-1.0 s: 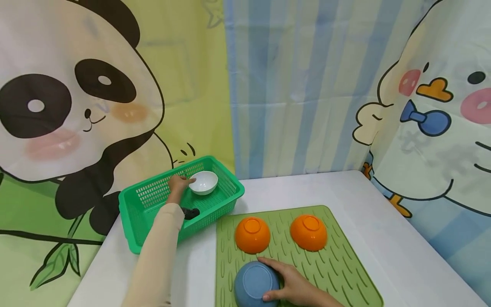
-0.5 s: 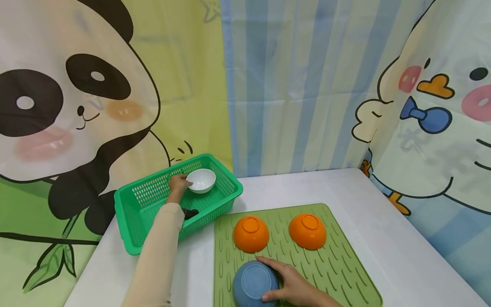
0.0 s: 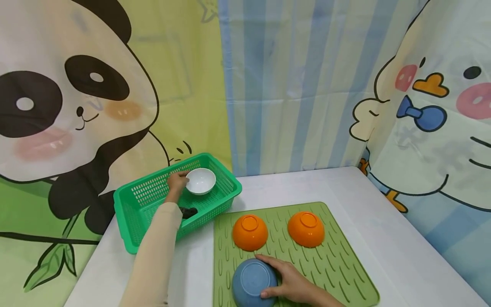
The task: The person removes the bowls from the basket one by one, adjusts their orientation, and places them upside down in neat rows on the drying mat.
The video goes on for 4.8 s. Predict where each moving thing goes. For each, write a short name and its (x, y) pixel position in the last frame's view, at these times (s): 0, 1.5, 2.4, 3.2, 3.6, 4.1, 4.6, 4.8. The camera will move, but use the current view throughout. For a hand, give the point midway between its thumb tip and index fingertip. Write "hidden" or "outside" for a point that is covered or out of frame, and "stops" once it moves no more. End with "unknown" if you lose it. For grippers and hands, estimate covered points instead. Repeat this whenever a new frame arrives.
white bowl: (200, 181) (240, 248) (245, 250) (257, 246) (257, 274) (258, 281) (283, 263) (312, 260)
left hand: (185, 176) (234, 229) (240, 228) (233, 244) (244, 280) (248, 285) (277, 269) (305, 266)
right hand: (257, 274) (265, 257) (252, 265) (266, 245) (264, 260) (264, 264) (292, 251) (315, 249)

